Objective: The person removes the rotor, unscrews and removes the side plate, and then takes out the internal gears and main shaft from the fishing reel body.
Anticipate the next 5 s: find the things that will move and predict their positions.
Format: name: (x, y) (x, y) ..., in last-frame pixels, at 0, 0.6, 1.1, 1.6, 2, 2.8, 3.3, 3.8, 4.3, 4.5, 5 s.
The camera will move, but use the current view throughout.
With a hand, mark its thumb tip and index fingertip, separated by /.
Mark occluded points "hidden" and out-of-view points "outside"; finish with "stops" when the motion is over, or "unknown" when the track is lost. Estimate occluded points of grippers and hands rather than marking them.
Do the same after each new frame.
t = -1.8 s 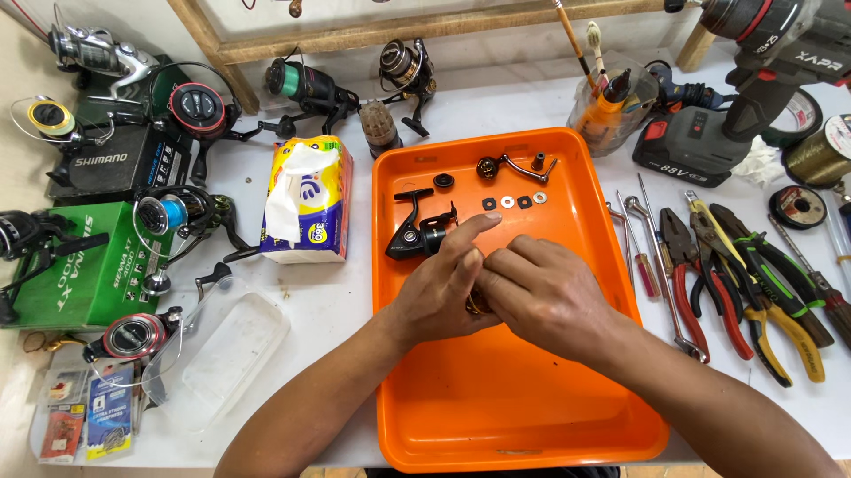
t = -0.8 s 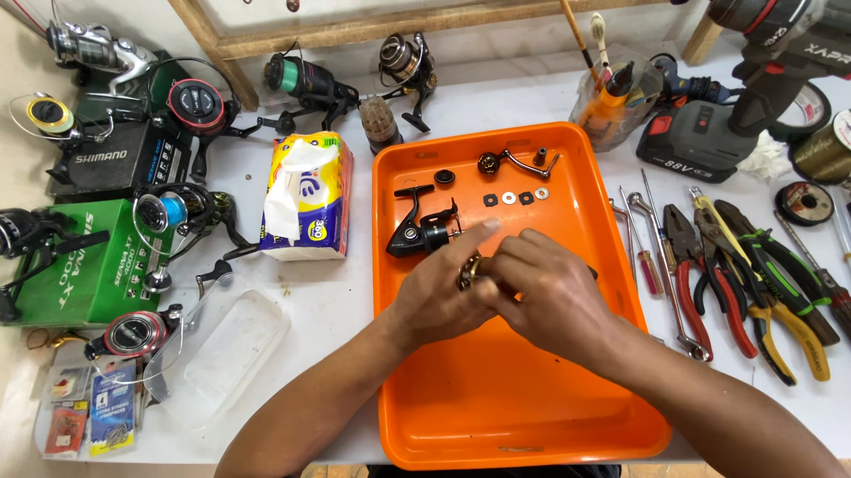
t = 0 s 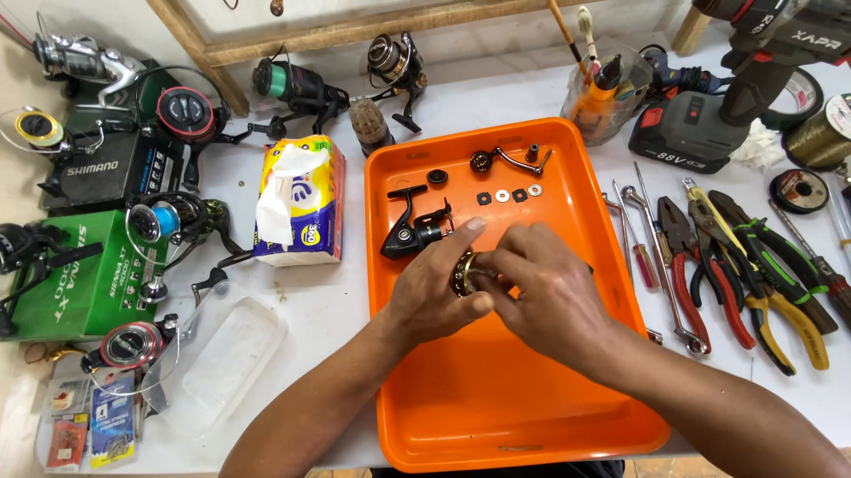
gold reel spool: (467, 274) (463, 274) (452, 273) (454, 264) (451, 256) (445, 250) (442, 251) (443, 253) (458, 263) (473, 284) (474, 297)
small crumpled tissue wad: hidden (471, 268) (538, 232) (518, 218) (501, 235) (502, 240) (506, 254) (504, 248) (503, 264) (490, 281) (479, 288)
left hand: (484, 274)/(496, 310) (508, 267)/(457, 216) (503, 290)/(452, 216) (497, 283)/(463, 228) (497, 263)/(473, 240) (489, 259)/(472, 224) (477, 243)/(472, 240) (478, 247)/(475, 244) (494, 268)/(461, 219) (509, 287)/(483, 240) (493, 283)/(490, 244)
right hand: (476, 273)/(480, 266) (479, 259)/(472, 258) (536, 232)/(547, 218) (522, 215)/(521, 208) (496, 246)/(504, 231) (497, 245)/(490, 233) (493, 252)/(483, 238) (492, 262)/(484, 238) (509, 275)/(490, 248) (490, 280)/(490, 270) (494, 279)/(491, 287)

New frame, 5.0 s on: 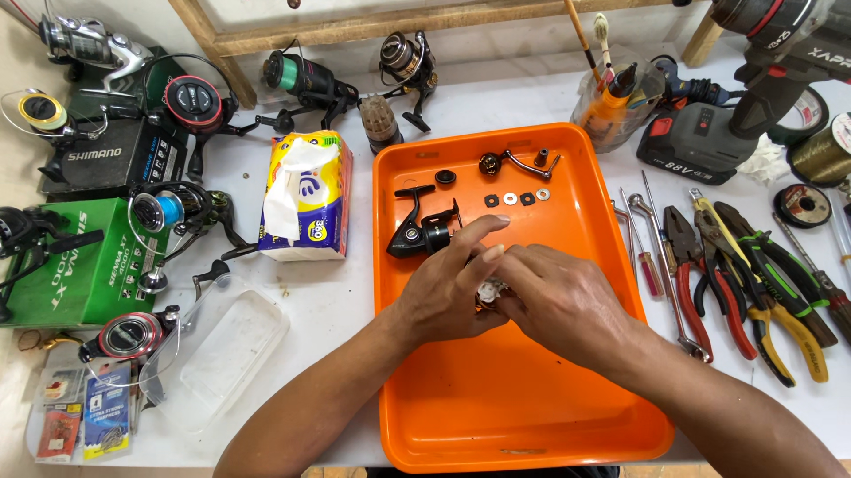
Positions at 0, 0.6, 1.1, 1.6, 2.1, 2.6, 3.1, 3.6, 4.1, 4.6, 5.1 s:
gold reel spool: (487, 299) (487, 301) (498, 302) (486, 300) (490, 307) (481, 292) (490, 309) (491, 295) (478, 291) (478, 288) (495, 243)
small crumpled tissue wad: (489, 289) hidden hidden hidden hidden (514, 267) (552, 234) (547, 226) (529, 253) stops
left hand: (504, 285)/(508, 246) (496, 287)/(507, 252) (519, 349)/(497, 219) (519, 384)/(514, 223) (534, 356)/(500, 249) (514, 298)/(459, 252) (520, 318)/(484, 303) (524, 318)/(491, 289) (521, 321)/(475, 261) (525, 315)/(493, 265) (467, 218)/(451, 170)
right hand: (505, 281)/(502, 289) (495, 278)/(501, 283) (513, 294)/(502, 306) (478, 305)/(489, 306) (476, 300)/(501, 307) (528, 273)/(524, 264) (557, 236)/(553, 226) (554, 236)/(549, 209) (534, 270)/(501, 242) (497, 296)/(488, 281) (516, 233)/(521, 239)

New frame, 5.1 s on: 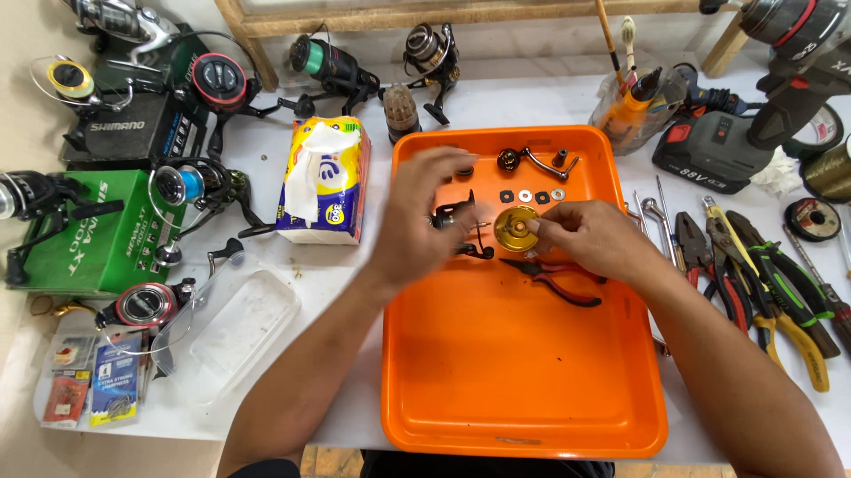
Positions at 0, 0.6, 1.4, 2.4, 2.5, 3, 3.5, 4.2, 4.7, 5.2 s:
gold reel spool: (517, 228) (536, 224) (525, 222) stops
yellow and purple tissue pack: (324, 181) (324, 181) (306, 194) (327, 164) (353, 154) (416, 186) (403, 195) (364, 169) (375, 173) (372, 173)
bunch of white tissue sheets: hidden hidden hidden hidden hidden hidden (470, 168) (423, 258) (376, 348) (438, 224)
left hand: (487, 205)/(475, 157) (329, 164)/(294, 136) (289, 131)/(292, 138) (342, 136)/(283, 79) (411, 173)/(349, 87) (430, 195)/(351, 134) (448, 225)/(343, 164) (381, 201)/(297, 159) (397, 206)/(307, 163) (419, 220)/(323, 170)
right hand: (531, 225)/(534, 233) (551, 214)/(562, 243) (433, 184)/(448, 157) (346, 241)/(369, 127) (407, 213)/(412, 116) (476, 268)/(481, 178) (501, 126)/(511, 162) unknown

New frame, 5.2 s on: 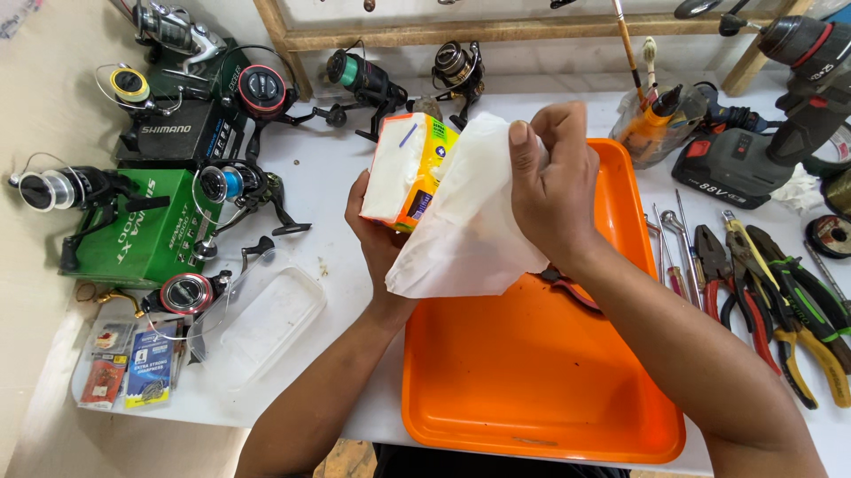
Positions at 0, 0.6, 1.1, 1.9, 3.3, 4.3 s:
yellow and purple tissue pack: (410, 175) (411, 173) (393, 161) (381, 152) (399, 165) (387, 161)
bunch of white tissue sheets: (468, 226) (500, 195) (480, 199) (438, 206) hidden (440, 202)
left hand: (449, 223)/(361, 173) (450, 221)/(366, 174) (402, 190)/(327, 161) (379, 203)/(340, 177) (416, 200)/(331, 168) (419, 220)/(343, 183)
right hand: (522, 126)/(534, 132) (563, 116)/(582, 167) unknown

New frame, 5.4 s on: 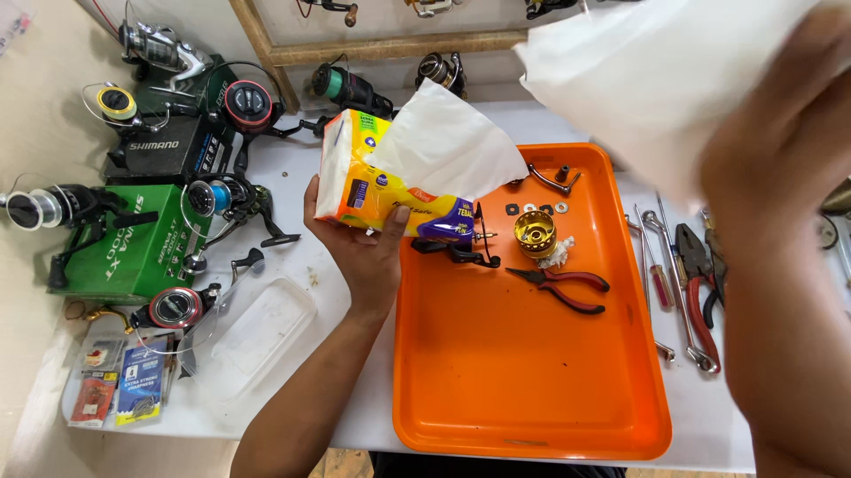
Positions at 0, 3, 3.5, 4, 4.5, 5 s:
gold reel spool: (535, 234) (535, 234) (535, 234) (535, 234) (554, 230) (495, 264)
yellow and purple tissue pack: (390, 182) (319, 208) (311, 222) (319, 214) (338, 211) (338, 220)
bunch of white tissue sheets: (652, 86) hidden outside hidden hidden hidden
single white tissue sheet: (445, 143) (350, 151) (334, 165) (324, 152) (332, 155) (347, 164)
left hand: (400, 209)/(325, 181) (320, 196)/(277, 201) (305, 215)/(261, 225) (299, 206)/(249, 221) (339, 210)/(262, 208) (478, 299)/(442, 208)

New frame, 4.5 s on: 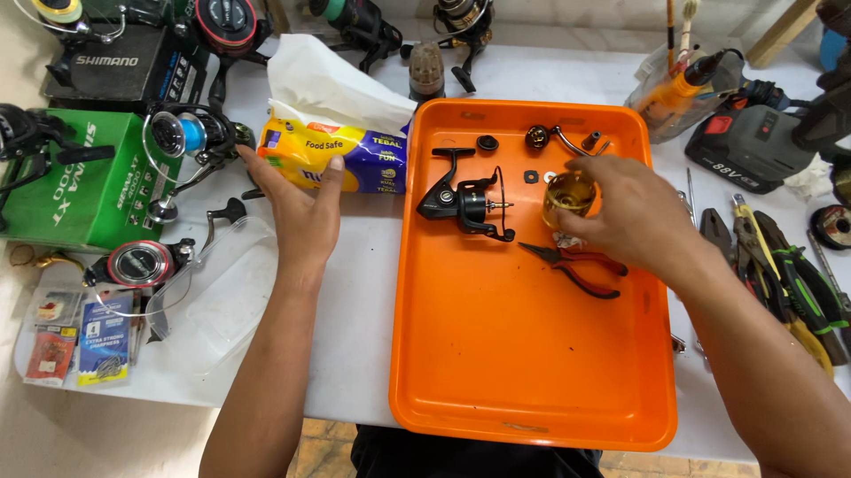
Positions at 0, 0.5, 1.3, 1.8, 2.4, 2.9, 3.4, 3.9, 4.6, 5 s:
gold reel spool: (572, 200) (517, 238) (375, 202) (363, 199) (341, 200) (398, 231) (445, 236) (437, 233) (458, 260) (501, 288)
single white tissue sheet: (330, 88) (355, 102) (288, 95) (315, 80) (363, 53) (394, 195) (475, 214) (490, 206) (524, 232) (592, 216)
left hand: (335, 157)/(243, 146) (497, 279)/(465, 168) (402, 231)/(370, 172) (390, 223)/(359, 173) (374, 228)/(332, 162) (432, 266)/(396, 181) (480, 270)/(466, 200) (464, 255)/(460, 190) (497, 294)/(483, 234) (522, 329)/(522, 263)
right hand: (558, 213)/(571, 166) (516, 271)/(523, 198) (294, 109)/(331, 84) unknown

